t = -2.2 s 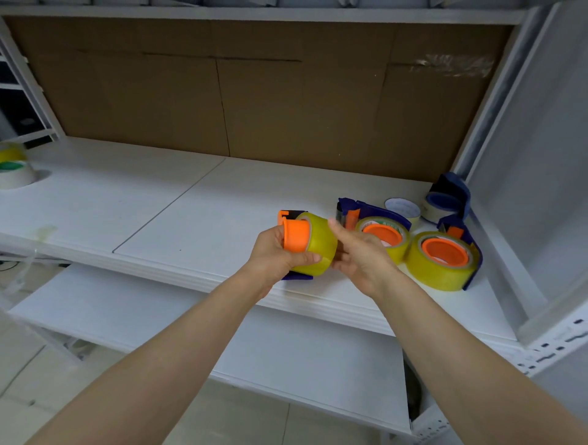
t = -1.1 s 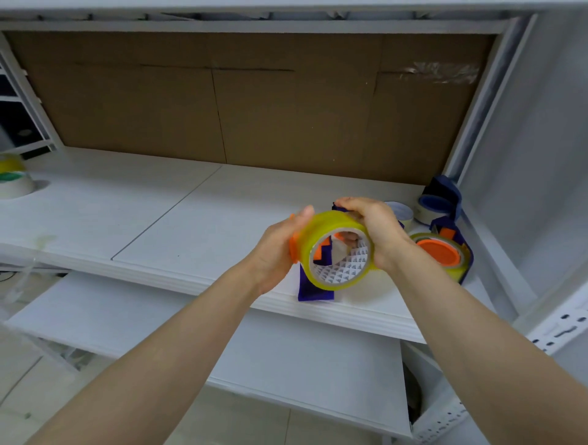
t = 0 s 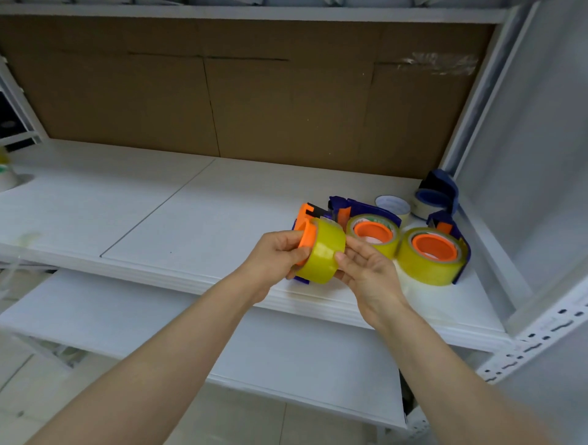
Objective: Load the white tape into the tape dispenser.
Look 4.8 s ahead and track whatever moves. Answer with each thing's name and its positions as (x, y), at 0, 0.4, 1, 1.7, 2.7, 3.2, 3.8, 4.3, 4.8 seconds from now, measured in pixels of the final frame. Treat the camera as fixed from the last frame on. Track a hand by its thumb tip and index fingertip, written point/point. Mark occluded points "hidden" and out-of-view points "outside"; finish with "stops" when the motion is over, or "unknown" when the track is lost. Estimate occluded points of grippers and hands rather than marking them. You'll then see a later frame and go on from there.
orange and navy tape dispenser: (307, 234) (303, 237) (307, 272) (309, 264) (312, 268) (310, 268) (310, 270) (310, 272) (302, 262)
yellowish clear tape roll: (322, 250) (307, 251) (295, 260) (288, 266) (288, 267) (288, 267) (286, 271) (283, 269) (268, 260)
left hand: (308, 250)/(320, 238) (314, 253)/(313, 237) (297, 240)/(297, 250) (286, 241)/(278, 253) (282, 232)/(281, 247) (290, 229)/(287, 249) (287, 227)/(285, 249) (278, 235)/(274, 217) (297, 298)/(312, 272)
right hand: (335, 255)/(337, 235) (335, 241)/(333, 228) (312, 219)/(315, 220) (342, 236)/(337, 238) (327, 246)/(334, 254) (320, 238)/(328, 254) (315, 233)/(324, 241) (319, 249)/(330, 250) (332, 245)/(331, 245)

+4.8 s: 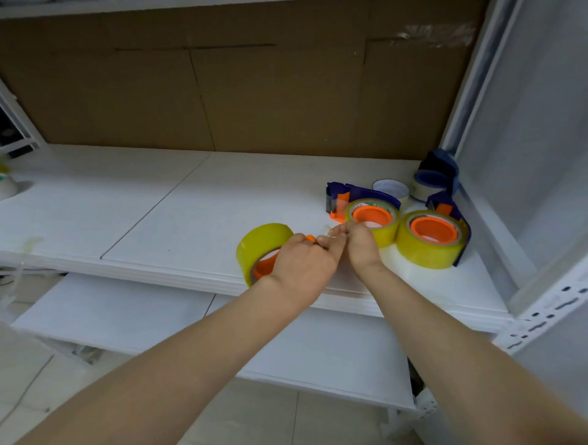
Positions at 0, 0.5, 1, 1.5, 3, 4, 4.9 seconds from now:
orange and navy tape dispenser: (299, 252) (295, 254) (296, 258) (293, 261) (295, 227) (305, 219) (318, 172)
yellowish clear tape roll: (263, 252) (260, 249) (267, 252) (257, 260) (272, 256) (285, 241) (301, 198)
left hand: (293, 288)/(309, 262) (297, 296)/(302, 270) (294, 197)/(288, 189) (287, 230)/(266, 230) (260, 210)/(258, 233) (266, 198)/(270, 225) (309, 189)/(302, 190)
right hand: (329, 233)/(328, 233) (323, 239)/(327, 238) (322, 237)/(325, 247) (322, 237)/(325, 246) (327, 163)/(329, 172) (311, 172)/(310, 186) (320, 194)/(322, 191)

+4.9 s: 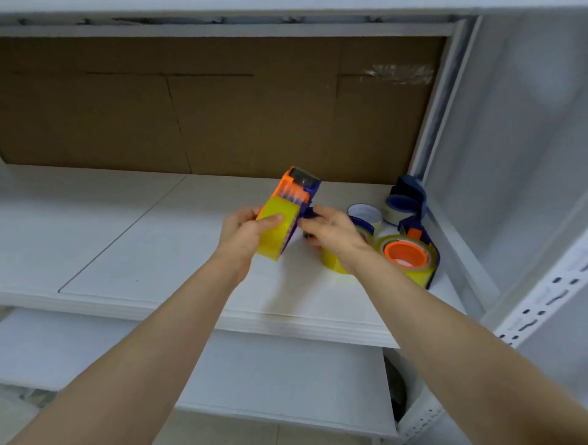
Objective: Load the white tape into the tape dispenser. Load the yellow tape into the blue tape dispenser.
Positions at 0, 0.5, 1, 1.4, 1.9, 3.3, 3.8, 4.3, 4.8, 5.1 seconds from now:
orange and navy tape dispenser: (294, 200) (293, 174) (358, 182) (372, 198) (360, 198) stops
yellowish clear tape roll: (277, 227) (289, 197) (354, 196) (370, 212) (360, 208) stops
thin cream tape roll: (365, 217) (364, 208) (420, 172) (430, 176) (358, 168) (261, 221) stops
blue tape dispenser: (406, 197) (406, 197) (406, 197) (406, 197) (419, 179) (303, 150) (308, 190) (337, 196) (310, 270) (312, 269)
nearly empty white tape roll: (399, 211) (399, 211) (399, 211) (399, 211) hidden (301, 177) (298, 211) (291, 185) (253, 258) (266, 258)
left hand: (285, 217)/(278, 218) (299, 187)/(289, 183) (362, 191)/(348, 191) (378, 180)/(369, 197) (333, 178)/(332, 184) (296, 177)/(293, 183) (281, 211)/(280, 208) (289, 185)/(288, 187) (257, 249)/(253, 228) (261, 243)/(261, 236)
right hand: (296, 221)/(298, 217) (373, 218)/(369, 218) (419, 192)/(418, 172) (424, 199)/(418, 192) (400, 190)/(397, 176) (309, 191)/(309, 173) (298, 181)/(301, 196) (341, 186)/(340, 191) (320, 258)/(328, 249) (342, 255)/(336, 237)

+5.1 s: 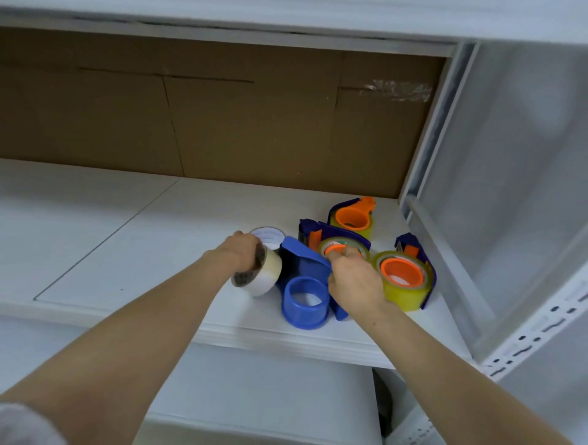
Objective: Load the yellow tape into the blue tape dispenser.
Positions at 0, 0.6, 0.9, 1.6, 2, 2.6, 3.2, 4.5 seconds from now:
thin cream tape roll: (267, 239) (267, 239) (238, 215) (303, 196) (309, 203) stops
blue tape dispenser: (306, 284) (307, 284) (311, 282) (311, 282) (302, 282) (280, 283) hidden hidden
nearly empty white tape roll: (258, 270) (242, 274) (246, 254) (306, 223) stops
left hand: (254, 255)/(255, 248) (224, 263)/(233, 248) (226, 248)/(227, 247) (295, 209)/(296, 197) (275, 232)/(270, 225) (235, 257)/(221, 245) outside outside
right hand: (338, 272)/(331, 253) (310, 252)/(309, 230) (314, 231)/(311, 217) (325, 226)/(327, 218) (316, 274)/(320, 258) (279, 255)/(301, 235) outside outside

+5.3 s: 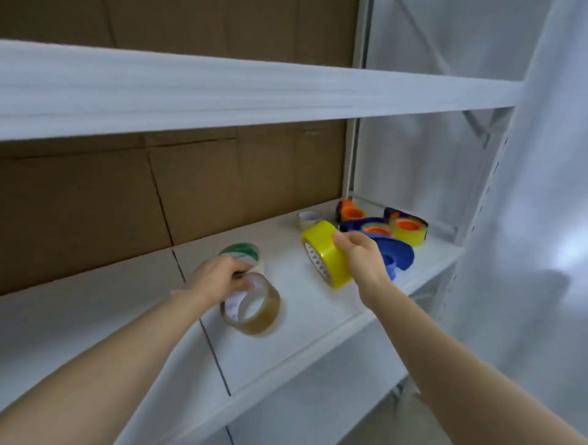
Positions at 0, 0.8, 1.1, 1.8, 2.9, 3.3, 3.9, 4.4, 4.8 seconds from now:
blue tape dispenser: (392, 256) (392, 256) (392, 256) (392, 256) (384, 240) (374, 248) (384, 252) (383, 273) (382, 274)
bright yellow tape roll: (328, 254) (390, 204) (381, 204) (390, 229) (381, 258) (379, 264) (380, 260) (385, 256) (384, 256)
brown tape roll: (251, 304) (315, 245) (325, 239) hidden (378, 227) stops
white tape roll with green core: (242, 258) (306, 222) (317, 220) stops
left hand: (252, 284)/(241, 283) (318, 229)/(313, 231) (319, 219)/(310, 212) (367, 233)/(364, 207) (373, 258)/(369, 259) (366, 265)/(372, 270) (385, 233)/(381, 244) (375, 236)/(372, 245) (373, 235)/(372, 245)
right hand: (333, 232)/(330, 242) (394, 186)/(389, 193) (392, 182)/(380, 191) (416, 222)/(409, 219) (403, 261)/(383, 256) (385, 251)/(385, 248) (386, 255)/(381, 261) (400, 265)/(387, 239) (397, 263)/(389, 252)

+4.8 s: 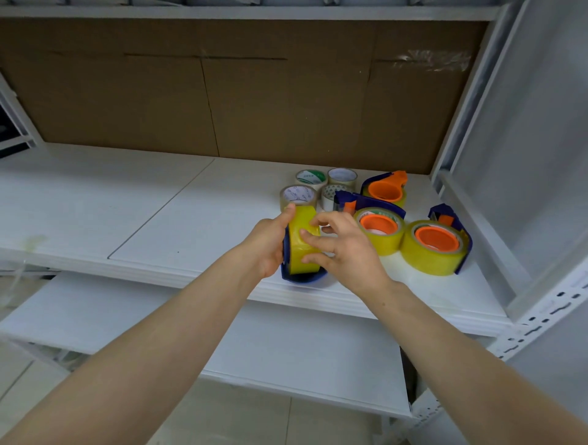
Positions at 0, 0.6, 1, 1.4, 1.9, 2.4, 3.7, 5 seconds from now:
blue tape dispenser: (292, 259) (293, 256) (306, 241) (319, 232) (329, 207) (302, 217) (297, 246) (298, 266)
bright yellow tape roll: (304, 239) (309, 238) (331, 224) (344, 215) (358, 211) (369, 225) (313, 246) (298, 242)
left hand: (294, 205)/(307, 221) (301, 208)/(310, 220) (302, 210)/(307, 213) (326, 197)/(326, 201) (342, 187)/(341, 199) (304, 190)/(313, 195) (317, 235)/(318, 230) (298, 234)/(304, 235)
right hand: (305, 254)/(302, 236) (304, 227)/(306, 232) (331, 215)/(333, 211) (345, 208)/(346, 206) (359, 200)/(358, 203) (389, 179)/(387, 191) (320, 245)/(321, 224) (302, 246)/(306, 228)

